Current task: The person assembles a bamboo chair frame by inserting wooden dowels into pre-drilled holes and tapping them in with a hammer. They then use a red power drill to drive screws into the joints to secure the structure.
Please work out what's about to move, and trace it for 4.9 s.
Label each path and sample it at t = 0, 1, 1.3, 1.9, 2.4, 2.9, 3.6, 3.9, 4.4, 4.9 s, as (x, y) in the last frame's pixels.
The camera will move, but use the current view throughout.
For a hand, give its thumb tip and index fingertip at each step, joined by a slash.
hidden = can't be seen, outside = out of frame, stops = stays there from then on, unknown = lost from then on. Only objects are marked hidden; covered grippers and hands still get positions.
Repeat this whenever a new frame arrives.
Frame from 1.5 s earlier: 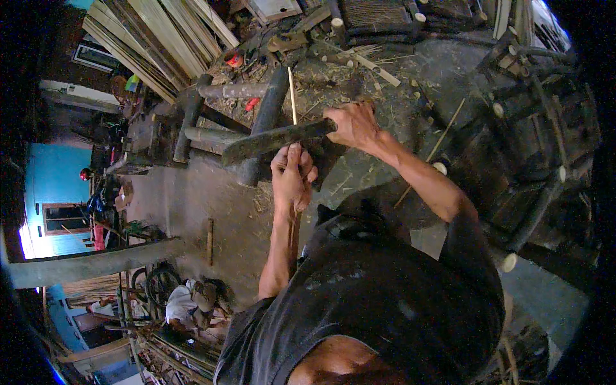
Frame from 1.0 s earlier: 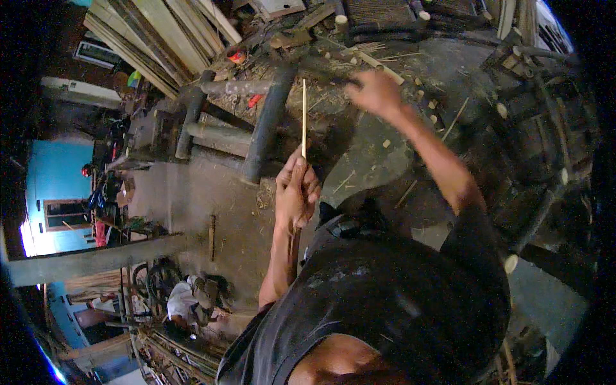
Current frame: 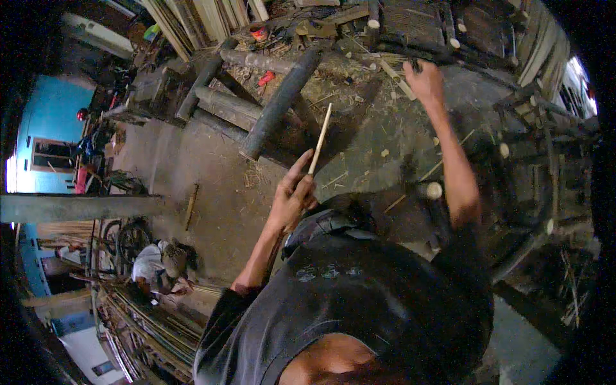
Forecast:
machete with a black handle: (408, 56) (376, 125) (372, 123) (325, 26) outside (308, 42) outside (314, 51) (298, 52) outside
thin bamboo dowel stick: (319, 149) (265, 56) (269, 52) (294, 43) (303, 51) (313, 53) (307, 56) (305, 57) (298, 67) (300, 66)
left hand: (312, 177)/(311, 157) (269, 53)/(267, 52) (274, 48)/(261, 44) (297, 51)/(294, 45) (304, 56)/(306, 54) (314, 59)/(315, 57) (300, 56)/(301, 55) (307, 59)/(307, 60) (302, 65)/(304, 66) (300, 71)/(305, 67)
right hand: (404, 66)/(415, 68) (372, 159)/(380, 145) (363, 148)/(376, 135) (313, 60)/(333, 43) (309, 21)/(335, 0) (330, 68)/(338, 46) outside (323, 89)/(341, 72) (313, 87)/(324, 74) (288, 14)/outside

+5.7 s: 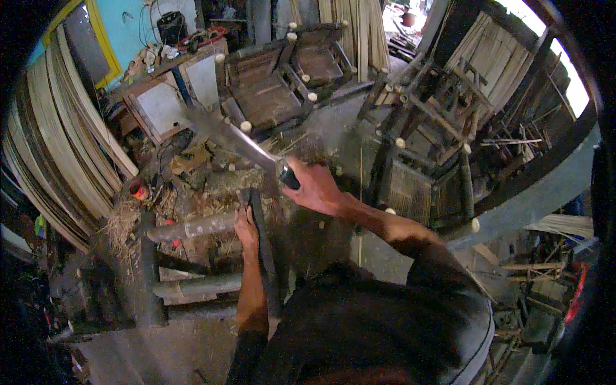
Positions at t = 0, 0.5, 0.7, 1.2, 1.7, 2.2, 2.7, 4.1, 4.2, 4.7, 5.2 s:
machete with a black handle: (250, 147) (247, 124) (261, 196) (259, 197) (257, 192) (274, 179) (261, 193) (266, 202) (283, 181) (286, 247) (306, 183)
thin bamboo dowel stick: (242, 203) (242, 205) (245, 206) (247, 205) (244, 206) (243, 200) (242, 193) (235, 210) (237, 211) (240, 186) (253, 177)
left hand: (248, 209)/(244, 207) (251, 210)/(247, 209) (253, 208)/(247, 203) (248, 209)/(245, 205) (248, 214)/(246, 211) (245, 202)/(237, 197) (244, 189)/(242, 192) (230, 215)/(232, 215) (233, 211)/(233, 213) (249, 177)/(245, 180) (215, 183)/(227, 182)
right hand: (285, 192)/(289, 169) (276, 169)/(284, 144) (298, 212)/(298, 191) (295, 216)/(292, 196) (293, 215)/(293, 192) (291, 210)/(293, 187) (270, 201)/(269, 207) (275, 207)/(273, 206) (289, 200)/(288, 187) (318, 238)/(302, 235) (311, 200)/(309, 185)

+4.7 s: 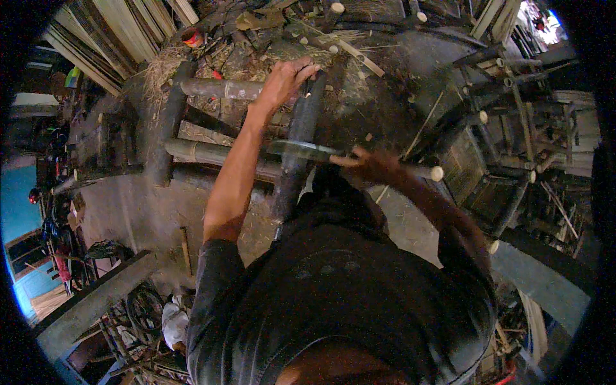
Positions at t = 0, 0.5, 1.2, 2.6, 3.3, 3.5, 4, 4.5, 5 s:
machete with a black handle: (322, 154) (376, 103) (401, 95) (387, 181) (379, 183) (482, 136) (394, 197) (387, 240) (383, 189)
thin bamboo dowel stick: (300, 73) (320, 71) (400, 139) (421, 215) (413, 240) (395, 253) (358, 267) (328, 251) (362, 234)
left hand: (315, 68)/(308, 69) (271, 63)/(286, 65) (385, 160)/(383, 159) (416, 238)/(411, 218) (405, 264)/(407, 243) (389, 277)/(388, 256) (365, 272)/(362, 250) (335, 249)/(329, 250) (373, 234)/(364, 228)
right hand: (359, 161)/(344, 150) (373, 123)/(379, 105) (406, 116)/(402, 94) (420, 199)/(423, 181) (425, 189)/(430, 169) (472, 153)/(474, 144) (390, 214)/(394, 211) (379, 255)/(382, 250) (386, 215)/(388, 213)

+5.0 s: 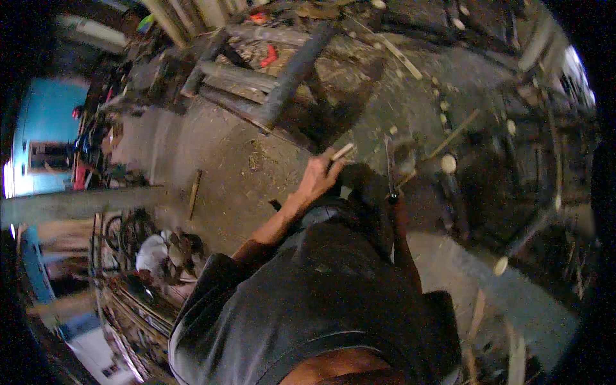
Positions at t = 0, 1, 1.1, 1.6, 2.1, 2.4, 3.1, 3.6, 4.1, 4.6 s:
machete with a black handle: (391, 173) hidden hidden hidden hidden hidden hidden (248, 35) (224, 63) (196, 58)
thin bamboo dowel stick: (333, 159) (333, 51) (327, 37) (275, 29) (271, 44) (275, 45) (265, 40) (234, 26) (213, 48) (205, 76)
left hand: (344, 162)/(338, 156) (341, 54)/(337, 50) (335, 40)/(331, 36) (286, 29)/(276, 30) (278, 44)/(265, 43) (280, 43)/(268, 44) (266, 39)/(261, 43) (232, 23)/(230, 31) (212, 44)/(211, 54) (200, 73)/(198, 79)
right hand: (387, 201)/(391, 202) (418, 131)/(425, 135) (420, 126)/(427, 130) (427, 86)/(434, 89) (409, 39)/(416, 40) (382, 25)/(389, 26) (294, 14)/(297, 11) (251, 32)/(254, 30) (231, 58)/(233, 59) (204, 48)/(206, 48)

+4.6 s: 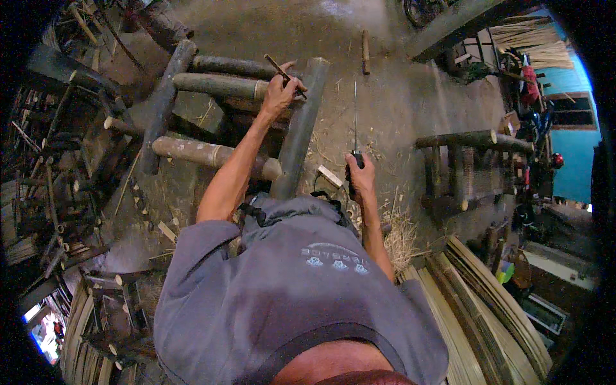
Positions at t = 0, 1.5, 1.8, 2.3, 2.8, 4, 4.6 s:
machete with a black handle: (356, 135) (357, 96) (356, 153) (351, 197) (353, 143) (449, 107) (352, 105)
thin bamboo dowel stick: (285, 76) (303, 82) (307, 83) (284, 84) (295, 94) (308, 90) (317, 90)
left hand: (295, 78)/(299, 73) (308, 89)/(311, 85) (300, 90)/(299, 89) (289, 88)/(290, 90) (293, 94)/(291, 91) (307, 100)/(307, 94) (316, 100)/(315, 95)
right hand: (348, 155)/(351, 158) (352, 148)/(367, 145) (335, 173)/(337, 176) (348, 189)/(343, 193) (338, 181)/(348, 175) (393, 109)/(407, 104) (372, 131)/(389, 125)

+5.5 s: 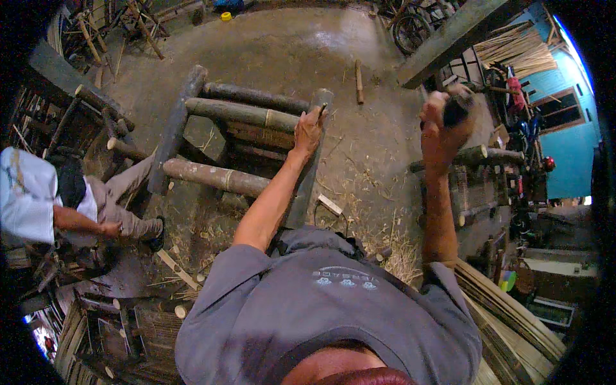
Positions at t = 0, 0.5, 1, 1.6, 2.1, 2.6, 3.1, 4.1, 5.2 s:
machete with a black handle: (456, 104) (485, 102) (352, 111) (335, 110) (362, 137) (338, 138) (316, 137) (322, 127) (307, 136)
thin bamboo dowel stick: (321, 112) (320, 112) (312, 111) (307, 125) (299, 125) (306, 115) (305, 118) (306, 117) (296, 117)
left hand: (323, 120)/(322, 106) (322, 114)/(321, 111) (313, 116)/(313, 116) (310, 118)/(310, 116) (299, 125)/(297, 121) (312, 108)/(309, 101) (309, 113)/(305, 111) (309, 115)/(305, 112) (300, 119)/(297, 117)
right hand: (412, 109)/(423, 107) (387, 118)/(398, 109) (357, 136)/(366, 128) (345, 155)/(355, 146) (353, 162)/(365, 153) (337, 150)/(335, 147) (319, 146)/(315, 149) (322, 138)/(319, 143) (315, 141)/(313, 142)

